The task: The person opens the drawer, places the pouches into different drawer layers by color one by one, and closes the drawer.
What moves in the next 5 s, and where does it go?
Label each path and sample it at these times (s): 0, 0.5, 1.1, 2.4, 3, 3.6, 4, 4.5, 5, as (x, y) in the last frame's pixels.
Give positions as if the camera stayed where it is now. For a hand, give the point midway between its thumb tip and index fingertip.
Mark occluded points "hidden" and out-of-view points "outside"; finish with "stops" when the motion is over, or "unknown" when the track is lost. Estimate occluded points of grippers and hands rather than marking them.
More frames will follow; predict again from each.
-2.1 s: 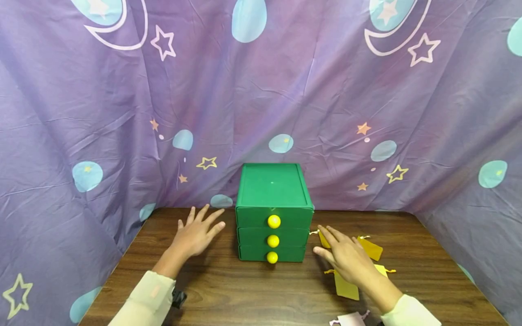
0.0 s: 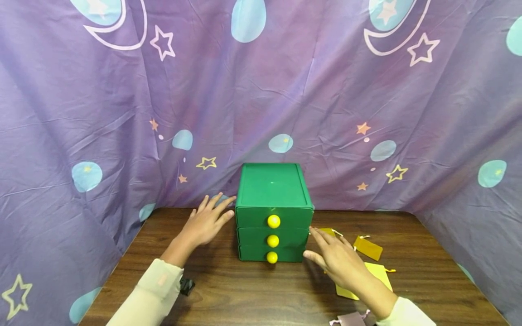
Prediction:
left hand: (243, 202) (244, 197) (244, 191) (257, 184) stops
right hand: (313, 238) (312, 238) (312, 239) (310, 237) (311, 239) (303, 235) (298, 232) (289, 224) (283, 220)

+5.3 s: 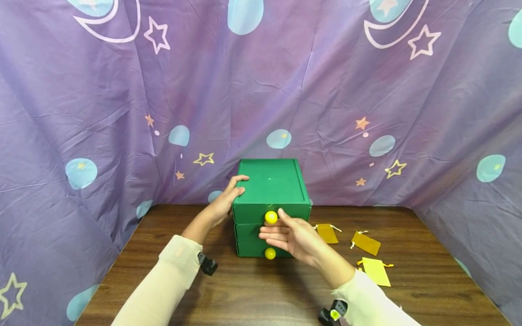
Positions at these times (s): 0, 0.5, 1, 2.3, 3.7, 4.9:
green drawer with yellow knob: (272, 214) (271, 215) (271, 215) (271, 222) (272, 230) (272, 234)
right hand: (279, 215) (276, 215) (276, 216) (277, 227) (278, 238) (277, 246)

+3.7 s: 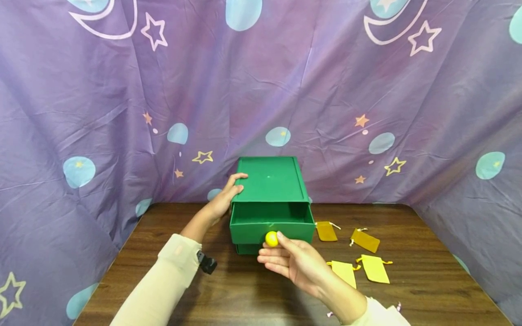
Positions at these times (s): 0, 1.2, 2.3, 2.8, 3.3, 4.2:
right hand: (277, 236) (277, 244) (294, 247) (305, 248) (316, 248) (330, 238)

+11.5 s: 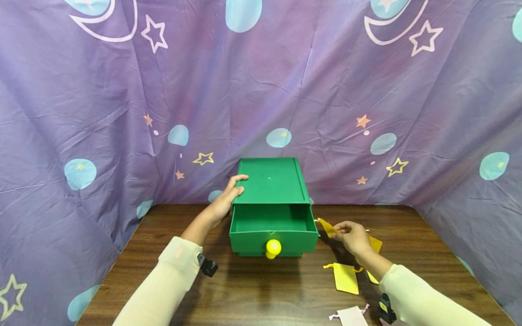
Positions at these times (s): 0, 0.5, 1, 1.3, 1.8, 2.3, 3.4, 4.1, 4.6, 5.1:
mustard yellow drawstring pouch: (328, 227) (330, 226) (333, 224) (333, 223) (336, 222) (336, 221) (333, 216) (329, 215) (324, 214) (318, 213)
right hand: (339, 232) (341, 229) (342, 227) (343, 226) (344, 224) (345, 223) (341, 216) (339, 215) (334, 215) (328, 216)

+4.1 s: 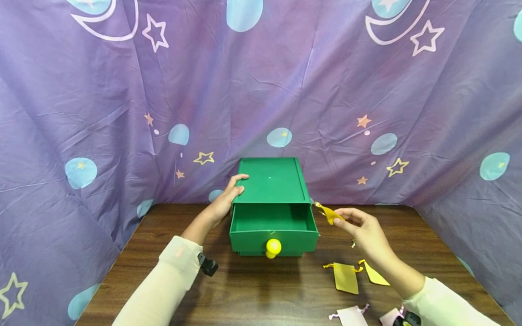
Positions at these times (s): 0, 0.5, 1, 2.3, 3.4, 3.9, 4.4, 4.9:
mustard yellow drawstring pouch: (329, 215) (324, 214) (318, 213) (303, 210) (282, 218) (275, 218) (266, 220) (264, 222)
right hand: (339, 215) (334, 215) (328, 216) (316, 214) (295, 218) (288, 217) (279, 217) (278, 220)

